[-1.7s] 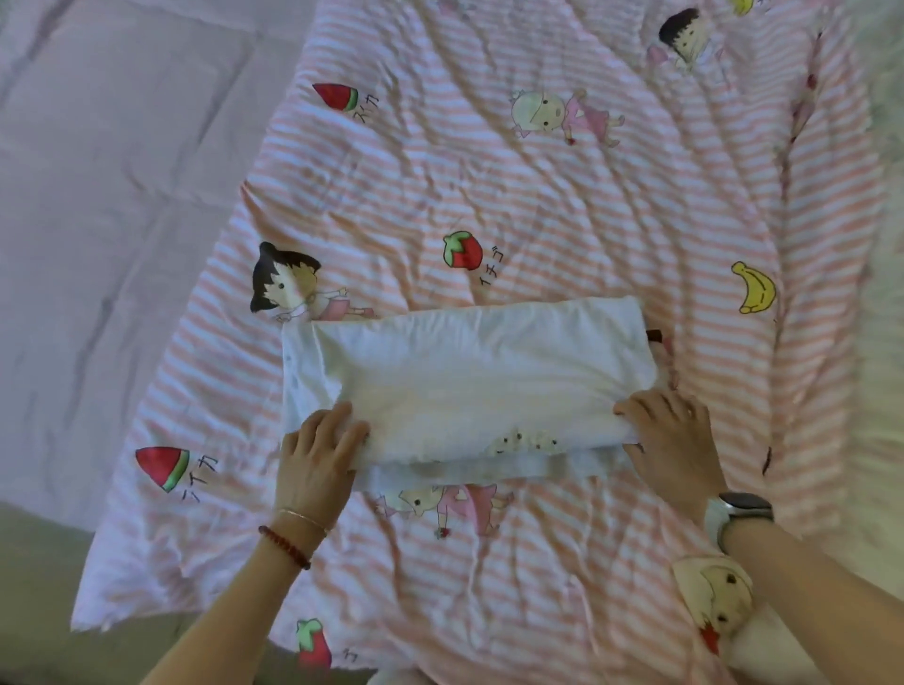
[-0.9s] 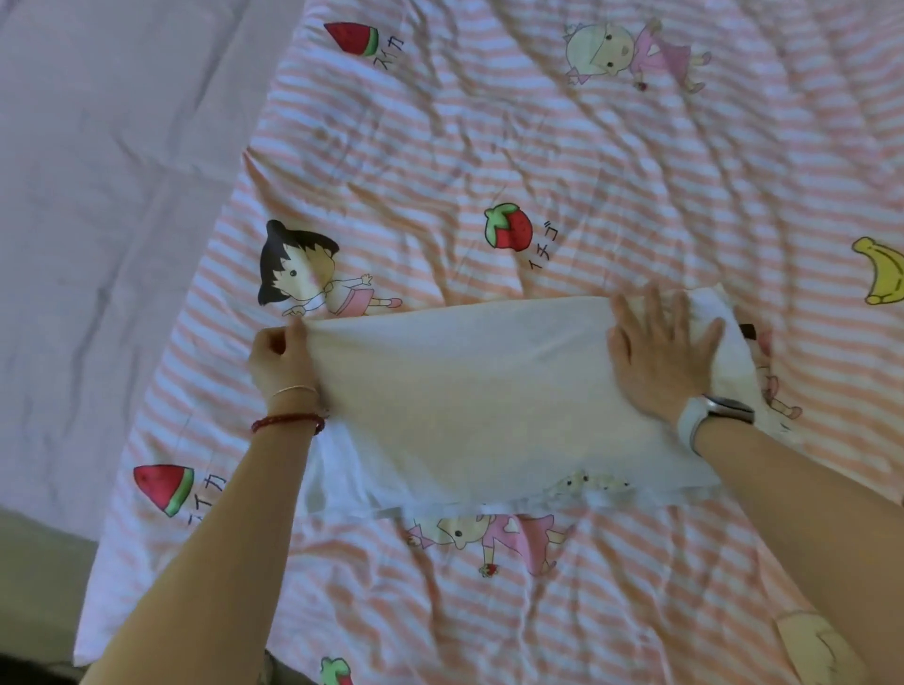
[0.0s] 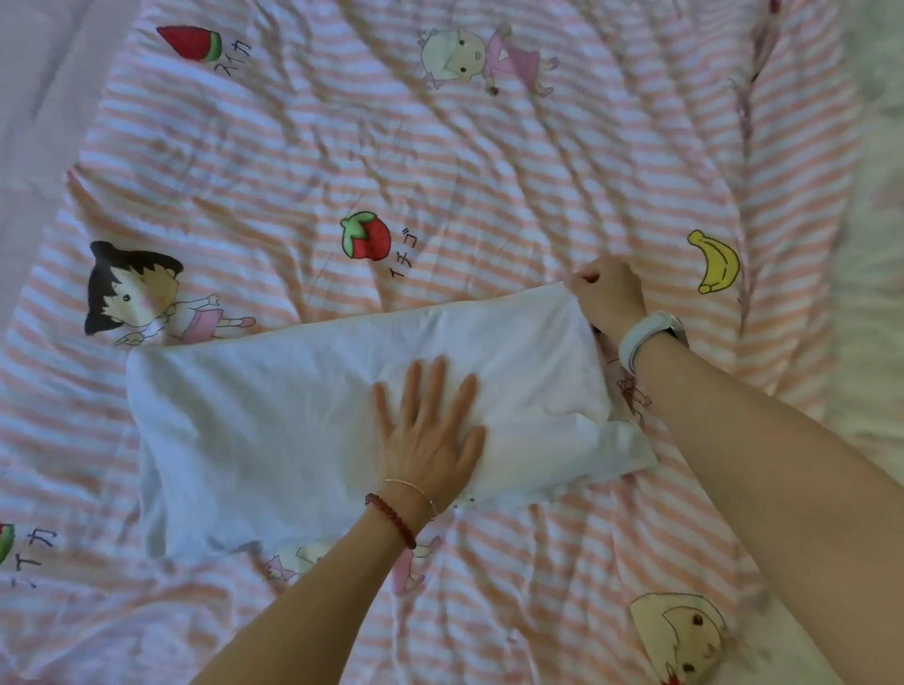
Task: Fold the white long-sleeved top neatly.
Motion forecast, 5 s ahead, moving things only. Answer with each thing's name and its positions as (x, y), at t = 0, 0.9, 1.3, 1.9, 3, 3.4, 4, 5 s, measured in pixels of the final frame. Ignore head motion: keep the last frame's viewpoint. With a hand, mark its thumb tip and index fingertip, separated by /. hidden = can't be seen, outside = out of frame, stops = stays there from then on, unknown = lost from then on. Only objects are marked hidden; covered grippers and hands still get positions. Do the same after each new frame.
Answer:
white long-sleeved top: (374, 417) (374, 418) (230, 447) (246, 447) (271, 447) (286, 442) (279, 434) (250, 460)
left hand: (478, 425)/(467, 373) (493, 449)/(498, 400) (145, 452)/(171, 441) (186, 418)/(190, 460) (257, 416)/(231, 363) (292, 460)/(278, 411) (229, 392)/(218, 349) (175, 453)/(108, 416)
right hand: (577, 277)/(589, 297) (570, 377)/(584, 328) (213, 431)/(197, 359) (289, 471)/(292, 429) (339, 379)/(341, 349) (352, 305)/(368, 305) (318, 396)/(316, 356) (325, 440)/(350, 386)

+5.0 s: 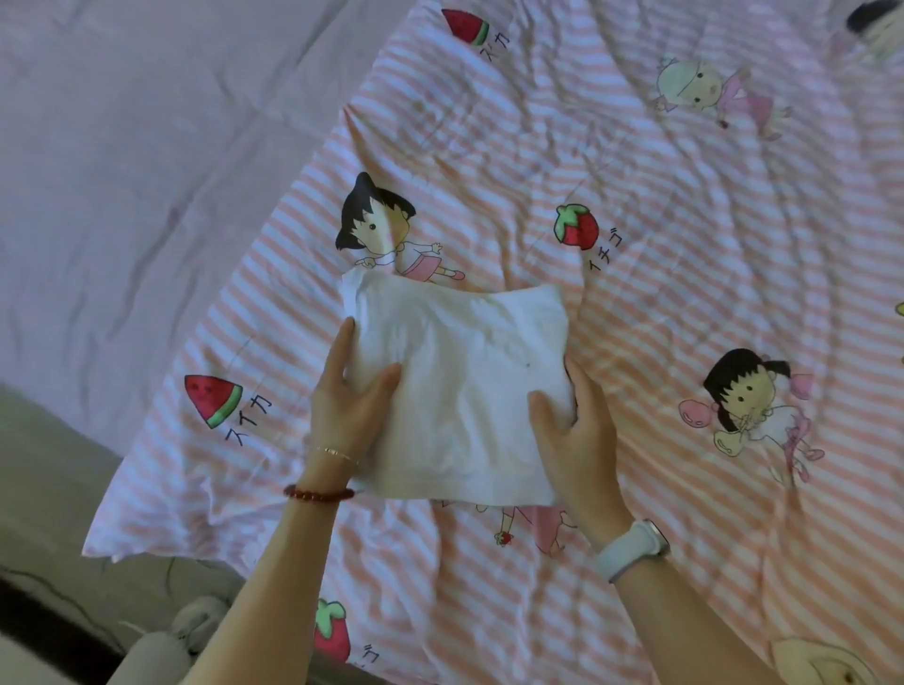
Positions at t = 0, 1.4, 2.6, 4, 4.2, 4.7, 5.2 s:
white long-sleeved top: (455, 391) outside outside outside outside outside outside
left hand: (391, 366)/(345, 320) outside outside outside outside outside outside
right hand: (532, 392)/(559, 353) outside outside outside outside outside outside

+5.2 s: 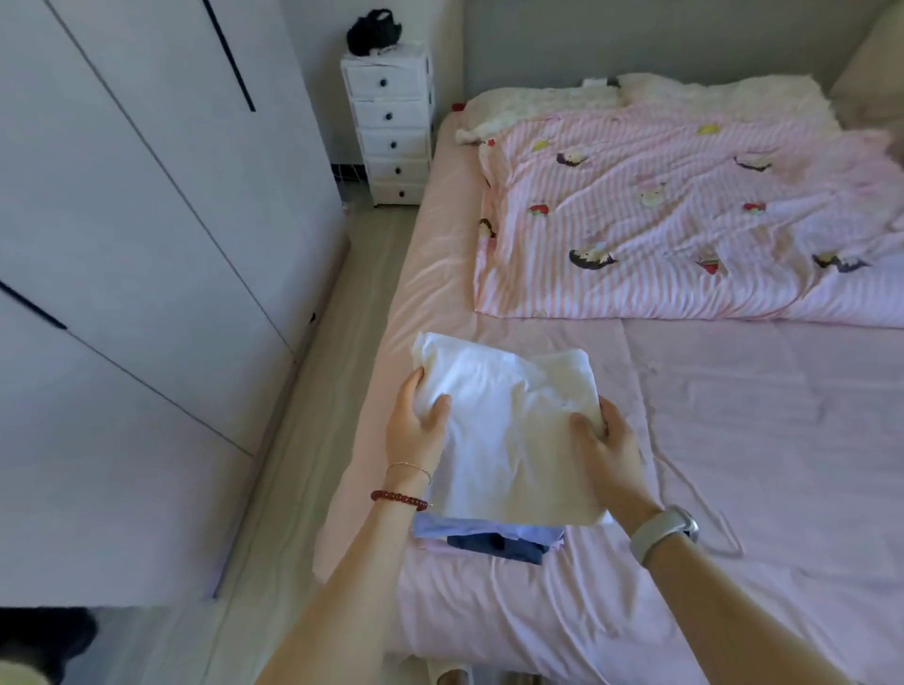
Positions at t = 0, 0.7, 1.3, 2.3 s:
white long-sleeved top: (508, 434) (489, 423) (515, 445) (500, 445)
left hand: (445, 391)/(420, 364) (431, 442)/(419, 438) (486, 500)/(463, 507) (526, 446)/(476, 438)
right hand: (577, 415)/(575, 402) (525, 352)/(511, 331) (500, 369)/(479, 360) (494, 402)/(461, 390)

